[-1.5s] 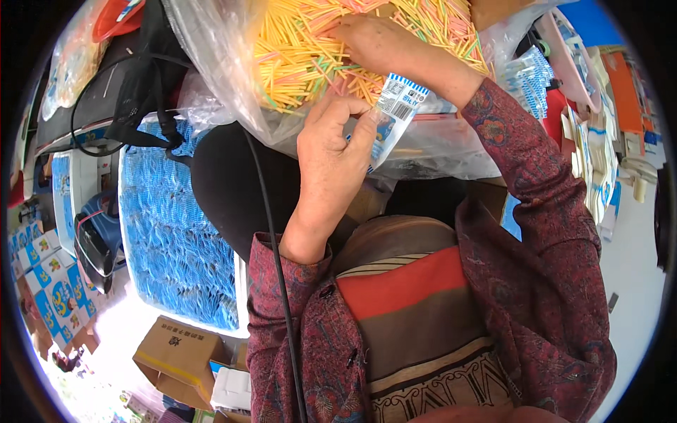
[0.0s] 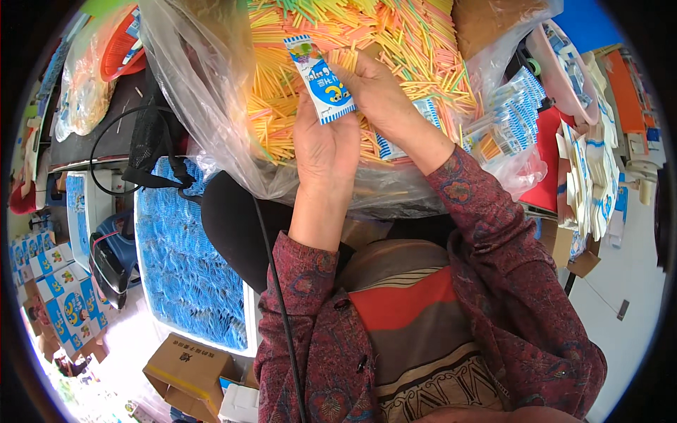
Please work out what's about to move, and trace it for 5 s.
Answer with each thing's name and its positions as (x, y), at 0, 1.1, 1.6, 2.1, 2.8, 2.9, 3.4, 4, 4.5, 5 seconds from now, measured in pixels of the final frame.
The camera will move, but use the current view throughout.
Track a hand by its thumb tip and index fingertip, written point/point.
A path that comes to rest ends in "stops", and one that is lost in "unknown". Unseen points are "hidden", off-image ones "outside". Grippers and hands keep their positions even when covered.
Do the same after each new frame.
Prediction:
blue and white snack pouch: (322, 80) (372, 111) (364, 109) (380, 108) (493, 139) stops
blue and white snack pouch: (410, 127) (410, 127) (410, 127) (410, 127) (410, 127) (410, 127) (425, 131) (414, 139) (399, 149) (245, 109)
bunch of colorful candy sticks: (343, 59) (422, 48) (408, 63) (453, 100) (491, 141) (494, 152) hidden hidden hidden hidden
left hand: (305, 83)/(316, 65) (352, 109)/(348, 103) (347, 105)/(342, 100) (357, 102)/(351, 99) (402, 123)/(394, 101) (402, 120)/(396, 101) (391, 115)/(390, 104) (390, 124)/(384, 120) (392, 127)/(386, 131) (234, 102)/(240, 100)
right hand: (326, 66)/(316, 68) (422, 38)/(395, 15) (406, 61)/(375, 64) (376, 89)/(362, 64) (506, 118)/(508, 94) (504, 135)/(508, 109) (491, 129)/(500, 104) (414, 120)/(411, 111) (401, 116)/(413, 127) (315, 94)/(318, 88)

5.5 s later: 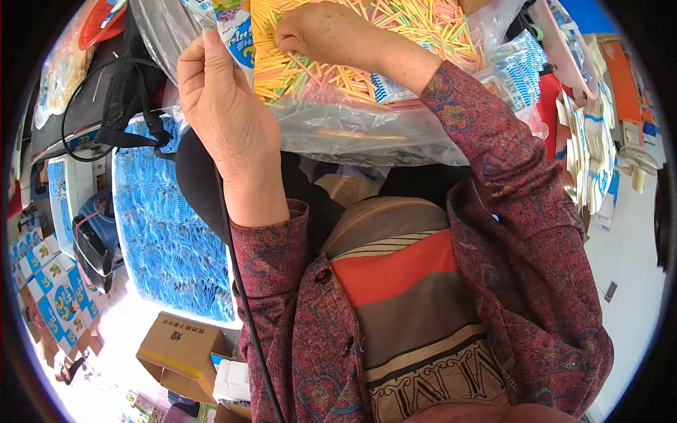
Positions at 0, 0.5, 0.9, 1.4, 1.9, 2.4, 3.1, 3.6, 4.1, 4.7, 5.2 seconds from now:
blue and white snack pouch: (231, 25) (230, 26) (230, 26) (231, 25) (228, 25) (264, 24) (315, 16) (302, 13) (373, 33) (365, 33) (381, 32)
bunch of colorful candy sticks: hidden hidden hidden (266, 51) (264, 51) outside (349, 1) outside outside outside outside
right hand: (289, 48)/(295, 41) (286, 54)/(299, 43) (276, 55)/(280, 42) (276, 64)/(292, 53) (272, 63)/(282, 48) (310, 2)/(296, 5) outside/(321, 6) outside outside outside outside

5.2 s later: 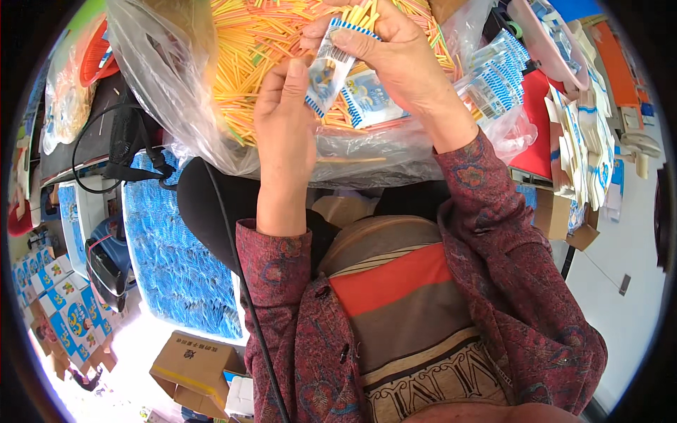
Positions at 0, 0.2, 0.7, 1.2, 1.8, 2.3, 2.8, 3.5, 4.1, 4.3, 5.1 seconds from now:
blue and white snack pouch: (334, 66) (326, 78) (325, 72) (327, 72) (355, 75) (471, 109) (473, 100) stops
blue and white snack pouch: (372, 99) (372, 99) (372, 99) (372, 99) (372, 99) (372, 99) (385, 94) (372, 104) (208, 72) (193, 89) (194, 85)
bunch of colorful candy sticks: (358, 21) (320, 80) (317, 83) (320, 82) (345, 85) (461, 114) hidden hidden hidden hidden hidden
left hand: (302, 62)/(305, 61) (283, 67)/(295, 69) (274, 70)/(287, 73) (280, 73)/(293, 72) (349, 84)/(338, 62) (369, 83)/(364, 68) (363, 78)/(359, 73) (357, 98)/(349, 81) (203, 72)/(207, 67) (168, 91)/(174, 81) (170, 91)/(180, 84)
right hand: (328, 27)/(315, 10) (333, 23)/(314, 6) (344, 23)/(327, 19) (354, 29)/(335, 15) (366, 76)/(368, 37) (476, 107)/(482, 76) (449, 88)/(457, 58) (383, 92)/(377, 84) (268, 68)/(278, 73) (243, 117)/(248, 109) (254, 92)/(257, 89)

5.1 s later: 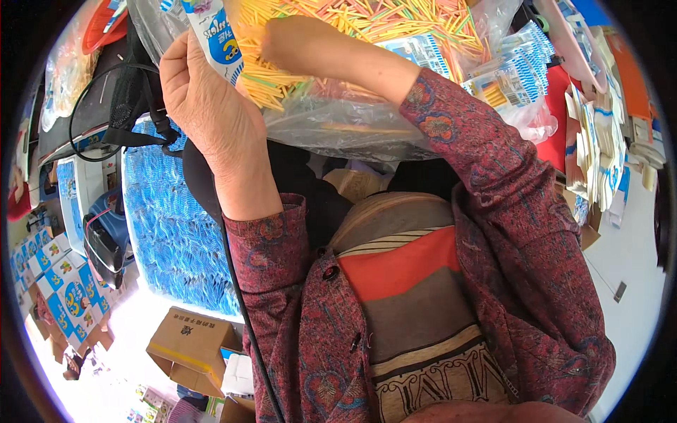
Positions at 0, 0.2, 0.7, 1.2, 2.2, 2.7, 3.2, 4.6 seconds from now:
blue and white snack pouch: (215, 34) (216, 33) (295, 37) (298, 6) (351, 42) (376, 39) (375, 42) (378, 49)
bunch of colorful candy sticks: (254, 44) (279, 12) outside outside outside outside (423, 15) (423, 16)
left hand: (186, 40)/(197, 35) (191, 40)/(202, 36) (280, 28)/(287, 14) (285, 5)/(291, 1) (335, 47)/(331, 43) (342, 50)/(333, 48) (346, 47)/(338, 48) (344, 48)/(341, 45)
right hand: (273, 54)/(276, 53) (282, 26)/(282, 37) outside outside outside (424, 9)/(411, 9) (399, 31)/(382, 16) (403, 26)/(401, 30)

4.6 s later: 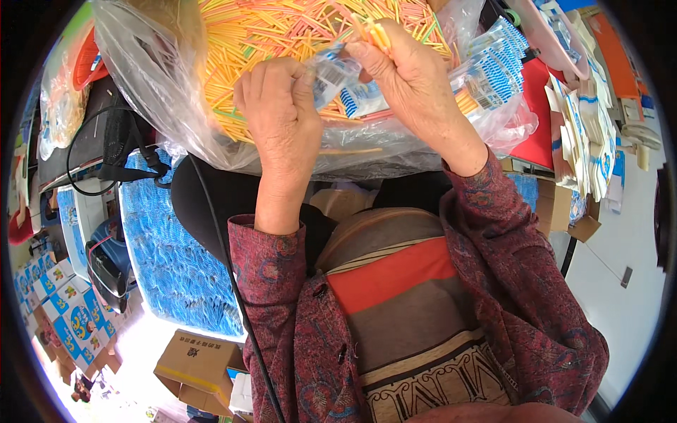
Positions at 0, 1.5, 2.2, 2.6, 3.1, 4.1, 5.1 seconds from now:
blue and white snack pouch: (330, 76) (342, 81) (334, 79) (337, 77) (337, 75) (350, 69) (456, 100)
bunch of colorful candy sticks: (374, 34) (372, 29) (368, 34) (364, 49) (350, 59) (329, 77) (448, 96)
left hand: (306, 76)/(302, 74) (327, 78)/(321, 79) (322, 75)/(317, 77) (320, 73)/(315, 76) (320, 72)/(314, 77) (340, 82)/(330, 68) (368, 77)/(361, 66)
right hand: (354, 48)/(356, 51) outside (337, 36)/(310, 23) (368, 8)/(319, 21) (358, 18)/(318, 19) (351, 62)/(344, 28) (459, 96)/(466, 62)

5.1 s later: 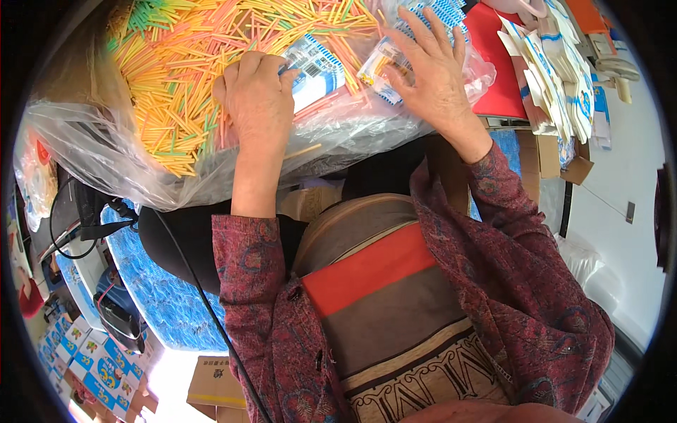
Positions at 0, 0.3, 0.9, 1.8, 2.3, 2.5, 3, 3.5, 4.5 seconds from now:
blue and white snack pouch: (389, 70) (407, 49) (407, 49) (407, 49) hidden hidden hidden hidden hidden
blue and white snack pouch: (312, 72) (310, 73) (280, 101) (209, 133) (124, 170) (129, 163) (134, 156) (152, 112) (128, 130)
bunch of colorful candy sticks: hidden hidden hidden hidden hidden hidden (175, 88) (181, 61) (196, 82)
left hand: (293, 73)/(283, 65) (280, 69)/(277, 66) (265, 108)/(250, 97) (195, 154)/(198, 152) (116, 184)/(118, 163) (119, 181)/(122, 153) (126, 170)/(129, 156) (141, 112)/(148, 87) (116, 139)/(123, 126)
right hand: (394, 65)/(391, 26) (392, 61)/(390, 20) (287, 85)/(284, 79) (184, 106)/(170, 102) (198, 104)/(189, 104) (203, 101)/(195, 98) (187, 94)/(185, 87) (161, 61)/(158, 71) (214, 88)/(215, 80)

